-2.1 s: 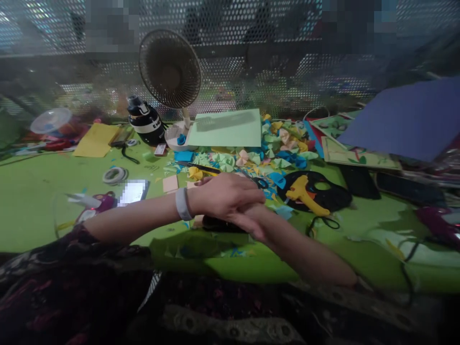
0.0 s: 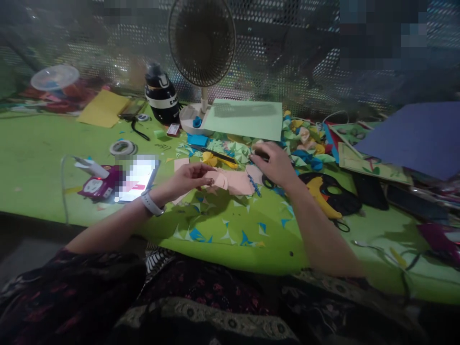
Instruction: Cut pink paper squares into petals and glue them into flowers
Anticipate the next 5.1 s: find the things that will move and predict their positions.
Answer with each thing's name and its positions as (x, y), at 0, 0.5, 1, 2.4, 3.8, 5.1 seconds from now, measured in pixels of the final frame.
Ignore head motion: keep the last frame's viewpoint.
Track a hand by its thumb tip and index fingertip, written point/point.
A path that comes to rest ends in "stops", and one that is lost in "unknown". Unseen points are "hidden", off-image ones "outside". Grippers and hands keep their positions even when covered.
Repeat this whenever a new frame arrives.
folded pink paper petal piece: (219, 179) (219, 180) (221, 182) (219, 188) (220, 192) (219, 183)
left hand: (213, 180)/(215, 172) (214, 180)/(216, 172) (215, 181)/(217, 174) (225, 196)/(225, 182) (222, 198)/(225, 172) (213, 186)/(223, 181)
right hand: (251, 157)/(248, 150) (226, 186)/(224, 185) (226, 187)/(223, 186) (222, 188)/(216, 181) (222, 194)/(216, 185) (224, 184)/(220, 165)

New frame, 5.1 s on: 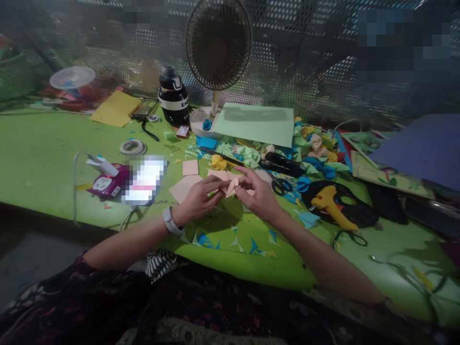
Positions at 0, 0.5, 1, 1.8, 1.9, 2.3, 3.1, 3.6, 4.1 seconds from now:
left hand: (223, 191)/(233, 185) (224, 192)/(233, 185) (226, 188)/(229, 172) (223, 185)/(223, 171) (221, 185)/(222, 177) (221, 183)/(223, 181) (224, 186)/(224, 171) (224, 185)/(224, 173) (223, 194)/(228, 189)
right hand: (235, 189)/(231, 169) (236, 190)/(230, 172) (234, 187)/(227, 169) (234, 184)/(226, 182) (233, 185)/(226, 182) (235, 182)/(229, 182) (231, 189)/(221, 184) (233, 187)/(224, 182) (236, 192)/(231, 193)

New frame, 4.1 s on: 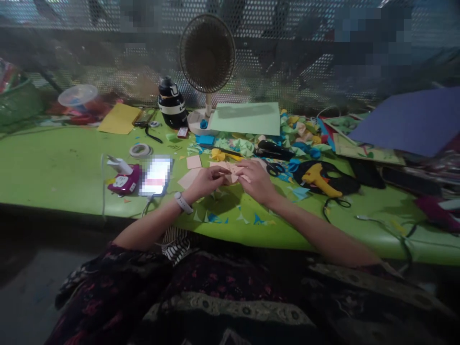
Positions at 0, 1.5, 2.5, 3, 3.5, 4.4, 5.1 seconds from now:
folded pink paper petal piece: (231, 174) (227, 195) stops
small pink paper square: (193, 162) (193, 162) (193, 162) (195, 162) (196, 157) (226, 163) (227, 160)
left hand: (226, 179)/(230, 175) (220, 179)/(217, 185) (197, 179)/(192, 178) (197, 166)/(193, 158) (196, 153)/(189, 153) (217, 161)/(222, 161) (222, 162)/(219, 154)
right hand: (237, 176)/(233, 178) (237, 194)/(233, 196) (261, 174)/(257, 174) (281, 170)/(277, 171) (265, 172)/(262, 173) (274, 169)/(277, 169) (275, 174)/(278, 172)

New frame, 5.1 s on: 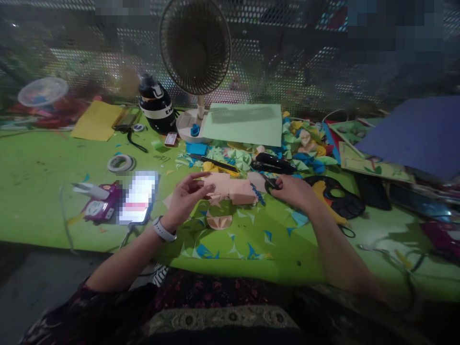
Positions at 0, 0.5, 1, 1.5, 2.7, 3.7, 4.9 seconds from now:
small pink paper square: (218, 185) (212, 184) (208, 176) (212, 180) (216, 186) (216, 188) (217, 191)
black-handled scissors: (270, 182) (279, 190) (262, 192) (242, 207) stops
left hand: (212, 188)/(209, 175) (208, 181)/(203, 181) (215, 181)/(211, 182) (222, 185)/(221, 186) (227, 192)/(225, 193) (229, 195)/(226, 196) (227, 195)/(228, 192)
right hand: (273, 191)/(277, 188) (285, 200)/(287, 198) (263, 202)/(266, 199) (237, 219)/(244, 213) (236, 220)/(243, 213) (237, 216)/(247, 214) (236, 214)/(247, 215)

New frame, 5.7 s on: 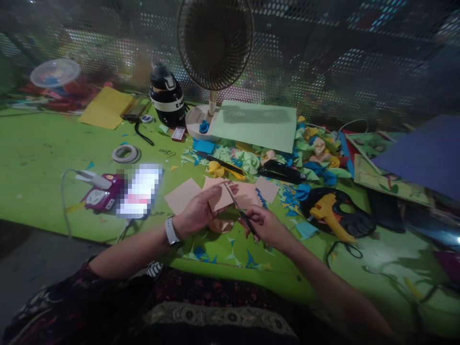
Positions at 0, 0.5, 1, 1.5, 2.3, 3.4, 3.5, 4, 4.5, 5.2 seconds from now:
small pink paper square: (222, 196) (217, 194) (216, 196) (231, 205) (183, 166) (171, 172) stops
black-handled scissors: (242, 214) (277, 192) (283, 196) stops
thin pink paper strip: hidden (228, 193) (226, 194) (251, 211) (257, 202) (247, 209) (246, 209) (240, 208) (239, 206) (232, 200)
left hand: (224, 186)/(233, 184) (226, 189)/(227, 181) (231, 193)/(234, 189) (241, 214)/(241, 193) (199, 169)/(196, 160) (242, 212)/(245, 202) (241, 216)/(243, 203) (236, 209)/(237, 201) (235, 206)/(236, 202) (227, 197)/(232, 193)
right hand: (235, 222)/(246, 223) (269, 195)/(277, 198) (282, 200)/(288, 204) (255, 209)/(260, 207) (255, 207)/(258, 207) (251, 207)/(253, 206) (250, 208)/(252, 207) (246, 210)/(248, 208) (246, 207)/(247, 207) (260, 199)/(254, 203)

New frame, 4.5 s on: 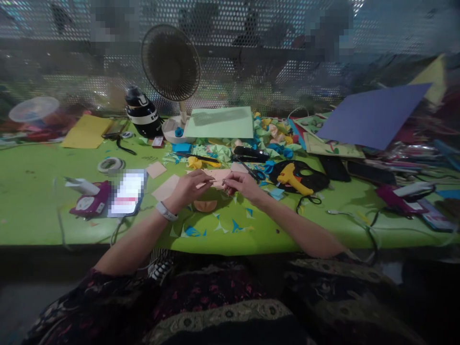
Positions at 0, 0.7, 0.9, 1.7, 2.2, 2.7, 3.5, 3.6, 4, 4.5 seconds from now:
thin pink paper strip: (217, 183) (211, 182) (212, 182) (207, 180) (212, 178) (220, 186) (223, 179) stops
blue pen-like tool: (236, 175) (236, 175) (236, 175) (236, 176) (245, 175) (233, 187) (239, 182) (239, 182) (240, 180) (242, 177)
left hand: (213, 183)/(214, 182) (206, 180)/(211, 177) (207, 179)/(210, 177) (208, 173)/(207, 165) (210, 179)/(212, 167) (217, 188)/(222, 176) (220, 184)/(221, 185) stops
right hand: (221, 181)/(224, 184) (229, 171)/(228, 179) (234, 165)/(235, 173) (237, 181)/(234, 173) (245, 173)/(237, 167) (219, 190)/(222, 190) (226, 175)/(231, 177) (226, 174)/(231, 177) (222, 180)/(226, 182) (226, 175)/(229, 178)

